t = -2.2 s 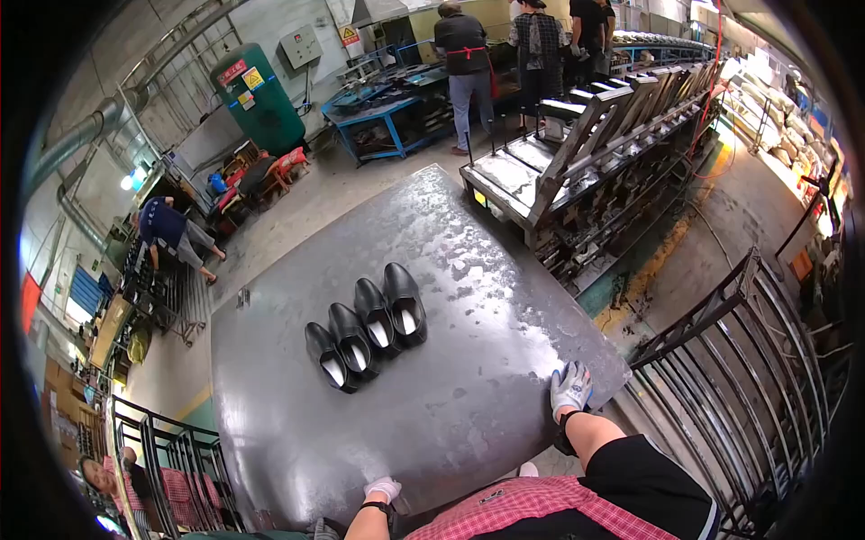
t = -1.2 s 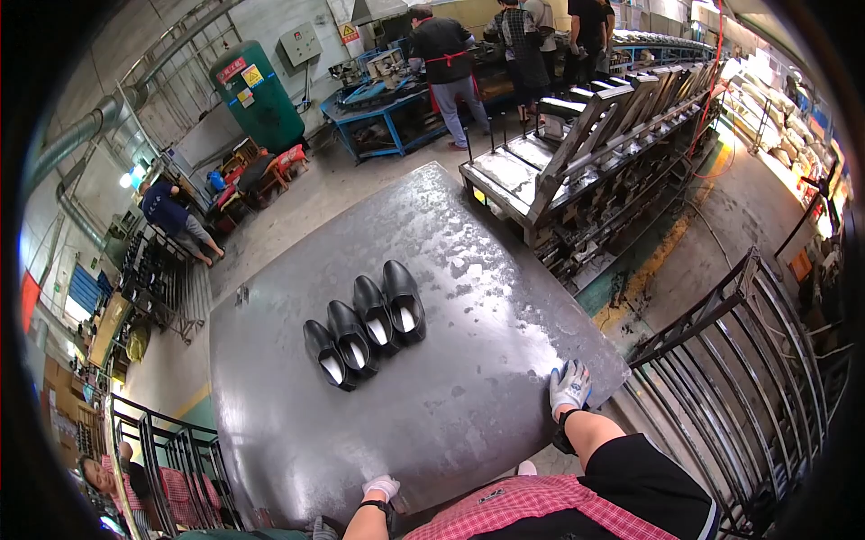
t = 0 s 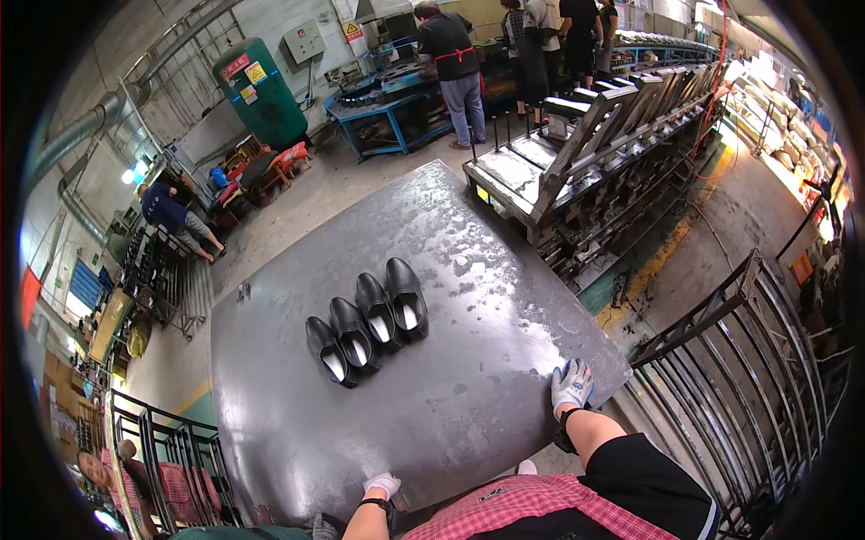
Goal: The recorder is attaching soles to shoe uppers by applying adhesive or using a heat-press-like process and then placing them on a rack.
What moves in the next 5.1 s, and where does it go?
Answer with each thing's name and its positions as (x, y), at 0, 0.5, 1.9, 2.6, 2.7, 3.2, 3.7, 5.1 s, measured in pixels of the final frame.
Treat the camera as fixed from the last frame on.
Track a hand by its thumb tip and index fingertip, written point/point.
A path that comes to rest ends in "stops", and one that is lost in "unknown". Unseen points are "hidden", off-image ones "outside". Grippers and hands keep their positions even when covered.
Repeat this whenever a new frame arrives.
black shoe with sole: hidden hidden hidden hidden hidden hidden (300, 304) (378, 508)
metal shoe last: hidden hidden hidden hidden hidden hidden (320, 292) (386, 494)
right hand: (557, 371)/(574, 361) (558, 371)/(575, 362) (361, 391)/(347, 360) (378, 394)/(375, 365) (383, 424)/(370, 396) (405, 431)/(406, 408) (409, 434)/(411, 411) (376, 528)/(380, 508)

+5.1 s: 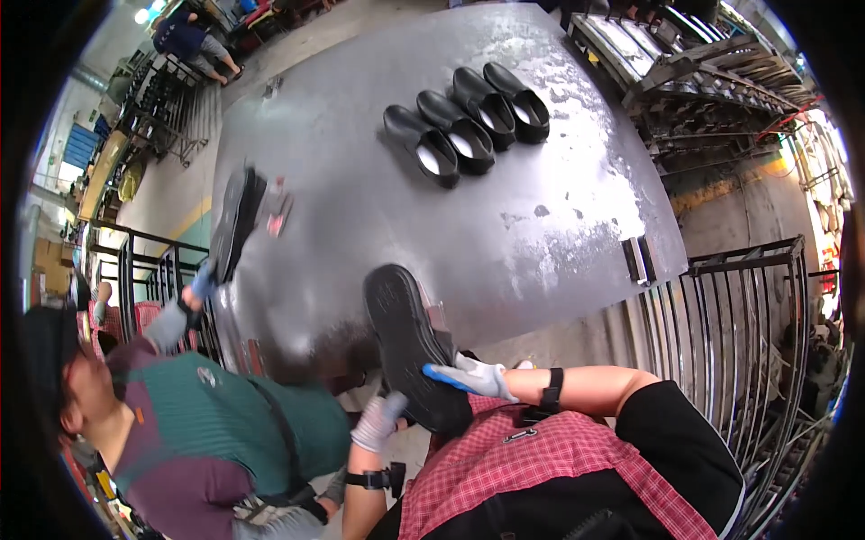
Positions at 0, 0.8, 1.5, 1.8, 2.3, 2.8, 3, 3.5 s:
black loafer upper: (422, 144) (422, 144) (422, 144) (422, 144) (422, 144) (434, 178) (469, 234) (443, 257)
black loafer upper: (456, 131) (456, 131) (456, 131) (456, 131) (456, 131) (482, 172) (528, 235) (501, 256)
black shoe with sole: (409, 346) (418, 362) (390, 449) (305, 331) (305, 316) stops
metal shoe last: (435, 324) (426, 340) (417, 355) (418, 364) (493, 201) (645, 179) (638, 209) (609, 230)
left hand: (406, 393)/(403, 374) (378, 306)/(399, 306) (346, 456)/(361, 442) (313, 333)/(306, 317) (410, 220)/(400, 185) (495, 230)/(474, 220) (511, 301)/(486, 280) (464, 305)/(460, 308)
right hand: (424, 371)/(421, 344) (392, 265)/(373, 286) (427, 353)/(391, 334) (420, 313)/(388, 327) (547, 220)/(544, 181) (648, 223)/(669, 191) (650, 266)/(670, 224) (626, 301)/(623, 299)

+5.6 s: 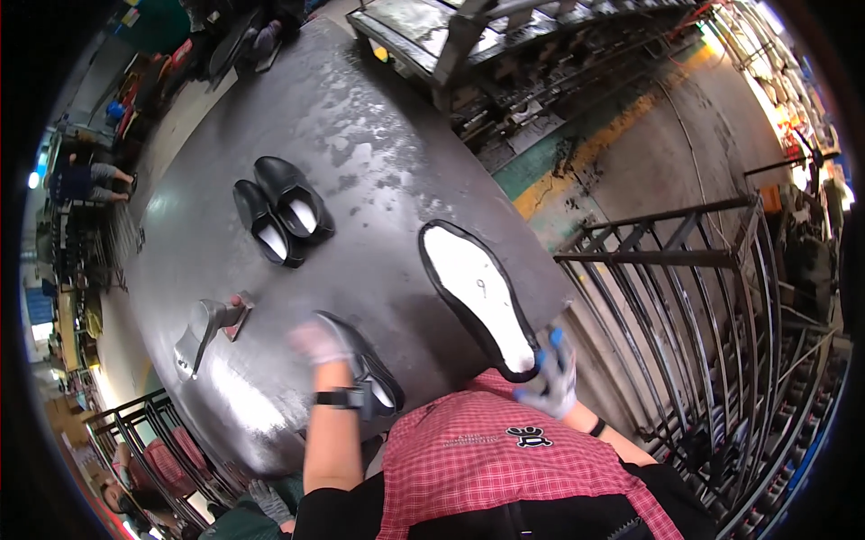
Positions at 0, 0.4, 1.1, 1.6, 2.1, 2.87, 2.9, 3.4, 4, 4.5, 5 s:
black loafer upper: (365, 362) (365, 362) (365, 362) (349, 361) (359, 310) (368, 240) (366, 240) (442, 258) (451, 285) (453, 276) (400, 244)
black loafer upper: (478, 297) (411, 206) (306, 77) stops
metal shoe last: (205, 333) (202, 340) (408, 264) (405, 276) (469, 306) (430, 282) (423, 276) hidden hidden hidden hidden
left hand: (316, 322)/(306, 319) (178, 358)/(188, 340) (353, 355)/(332, 342) (387, 403)/(397, 409) (367, 373)/(354, 352) (357, 289)/(317, 273) (359, 284)/(316, 265) (503, 298)/(502, 295) (543, 342)/(530, 329) (526, 331)/(522, 309) (327, 255)/(303, 252)
right hand: (522, 364)/(538, 332) (434, 288)/(427, 250) (471, 319)/(456, 259) (470, 333)/(459, 270) (505, 367)/(520, 318) (461, 325)/(464, 280) (452, 315)/(455, 273) (518, 353)/(527, 328) (532, 334)/(530, 322) (534, 321)/(528, 305) (464, 323)/(437, 281)

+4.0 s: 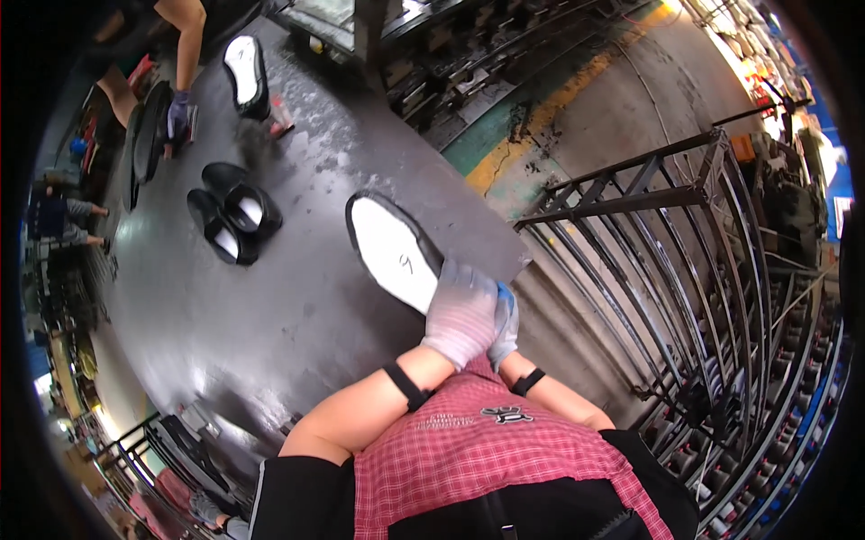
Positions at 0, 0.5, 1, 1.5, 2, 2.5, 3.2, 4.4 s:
black loafer upper: (397, 254) (397, 244) (336, 217) (217, 138) (212, 90) (211, 60) stops
black loafer upper: (246, 76) (246, 76) (246, 76) (246, 76) (237, 62) (234, 30) (238, 38) (238, 38)
black loafer upper: (219, 227) (219, 227) (216, 233) (275, 341) (296, 373) (278, 365) stops
black loafer upper: (242, 198) (242, 198) (243, 205) (319, 326) (348, 372) (353, 370) (353, 370) (323, 277)
metal shoe last: hidden hidden hidden hidden (129, 370) (129, 370) (186, 288) (413, 267)
left hand: (498, 302)/(483, 290) (477, 291)/(470, 269) (283, 243)/(262, 243) (359, 388)/(338, 384) (349, 437)/(338, 422) (226, 397)/(216, 392) (305, 289)/(306, 275) (311, 336)/(313, 324)
right hand: (495, 298)/(493, 286) (493, 283)/(487, 268) (414, 290)/(377, 249) (255, 191)/(240, 141) (225, 131)/(227, 85) (231, 96)/(236, 64) (339, 271)/(297, 236) (477, 332)/(475, 312)

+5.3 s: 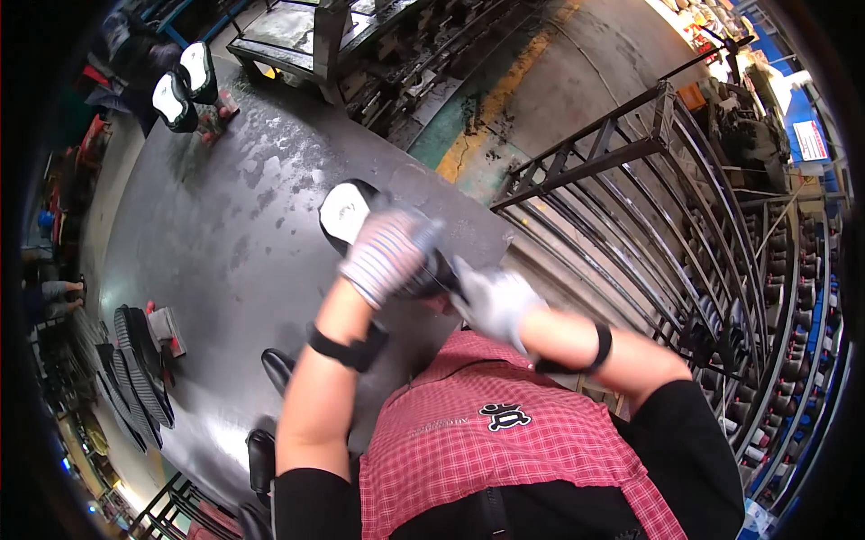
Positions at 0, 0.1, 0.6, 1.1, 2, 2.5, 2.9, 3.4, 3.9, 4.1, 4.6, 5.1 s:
black loafer upper: (278, 369) (278, 369) (278, 369) (278, 369) (278, 369) (310, 389) (297, 365) (298, 255) (318, 185) (369, 209) (393, 239) (407, 241)
black loafer upper: (358, 224) (376, 231) (381, 257) (407, 254) (130, 177) stops
metal shoe last: hidden hidden hidden (197, 377) (262, 276) (416, 243) (428, 242) (405, 247) (409, 255) hidden hidden hidden
left hand: (424, 240)/(424, 232) (469, 256)/(461, 253) (494, 274)/(481, 269) (212, 387)/(205, 351) (283, 281)/(290, 268) (329, 426)/(325, 433) (327, 405)/(324, 397) (289, 318)/(279, 312) (313, 159)/(319, 153) (454, 225)/(437, 230) (495, 274)/(480, 261) (379, 212)/(378, 208)
right hand: (457, 297)/(460, 269) (493, 304)/(497, 269) (486, 278)/(486, 267) (464, 321)/(465, 268) (327, 285)/(274, 262) (457, 310)/(460, 238) (484, 311)/(481, 296) (453, 314)/(459, 296) (368, 218)/(376, 213) (472, 292)/(469, 252) (476, 304)/(473, 285) (472, 332)/(457, 290)

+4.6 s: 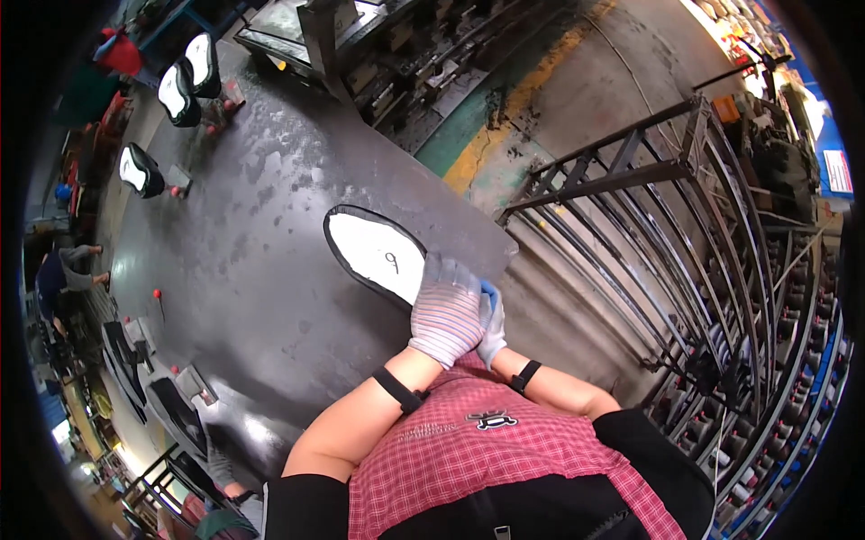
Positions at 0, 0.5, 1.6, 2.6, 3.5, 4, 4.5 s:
black loafer upper: (380, 255) (394, 262) (152, 148) stops
pair of black loafer uppers: hidden hidden hidden (724, 354) (722, 325) (588, 358) (342, 395)
pair of black loafer uppers: hidden hidden hidden (741, 379) (742, 364) (651, 363) (415, 369)
left hand: (484, 298)/(470, 282) (367, 226)/(371, 219) (307, 323)/(313, 311) (656, 384)/(665, 373) (716, 369)/(711, 355) (590, 401)/(574, 401) (385, 423)/(380, 426)
right hand: (470, 319)/(469, 299) (458, 352)/(443, 312) (322, 267)/(312, 234) (694, 410)/(696, 413) (711, 374)/(720, 373) (627, 384)/(636, 367) (443, 360)/(445, 338)

